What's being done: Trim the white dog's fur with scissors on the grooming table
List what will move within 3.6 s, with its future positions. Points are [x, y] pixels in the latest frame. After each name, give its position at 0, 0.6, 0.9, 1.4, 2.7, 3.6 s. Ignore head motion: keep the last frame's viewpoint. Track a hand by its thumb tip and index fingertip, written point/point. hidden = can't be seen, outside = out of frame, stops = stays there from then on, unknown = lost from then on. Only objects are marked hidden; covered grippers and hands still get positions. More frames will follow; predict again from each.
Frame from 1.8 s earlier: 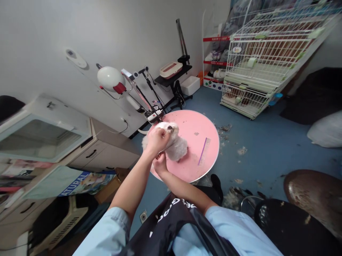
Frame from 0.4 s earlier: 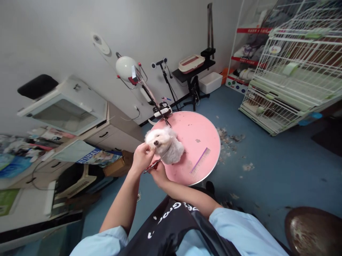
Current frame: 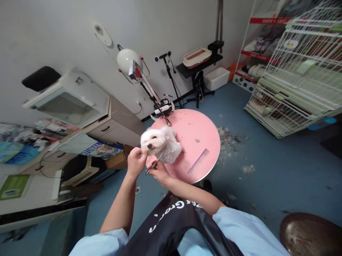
metal grooming scissors: [155, 164] [160, 162] [163, 162] [180, 164] [166, 166] [184, 175]
small white dog: [162, 144] [162, 143] [163, 142] [165, 145] [153, 147] [161, 145]
right hand: [147, 172]/[153, 165] [153, 170]/[158, 163] [157, 169]/[162, 162] [173, 168]/[178, 163] [165, 172]/[169, 167] [192, 182]/[189, 179]

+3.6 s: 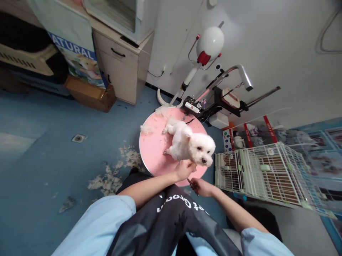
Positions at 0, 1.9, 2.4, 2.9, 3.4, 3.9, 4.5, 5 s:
metal grooming scissors: [190, 182] [208, 183] [206, 183] [192, 190] [203, 175] [207, 172] [213, 167] [209, 163]
left hand: [196, 164]/[194, 170] [188, 158]/[188, 157] [188, 158]/[189, 158] [184, 158]/[185, 158] [187, 152]/[190, 148] [186, 152]/[190, 151] stops
right hand: [196, 193]/[194, 188] [209, 179]/[204, 178] [213, 192]/[203, 183] [198, 197]/[198, 197] [197, 180]/[198, 184] [208, 185]/[203, 176] [226, 180]/[219, 179] [225, 175]/[218, 175]

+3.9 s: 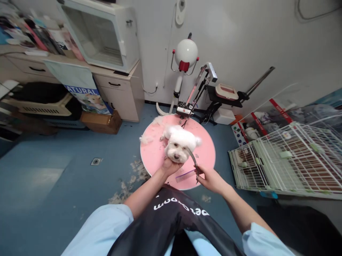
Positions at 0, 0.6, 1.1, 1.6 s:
metal grooming scissors: [196, 166] [198, 159] [190, 155] [189, 151]
right hand: [198, 178]/[193, 170] [210, 168]/[204, 169] [204, 163]/[199, 164] [203, 154]/[197, 153]

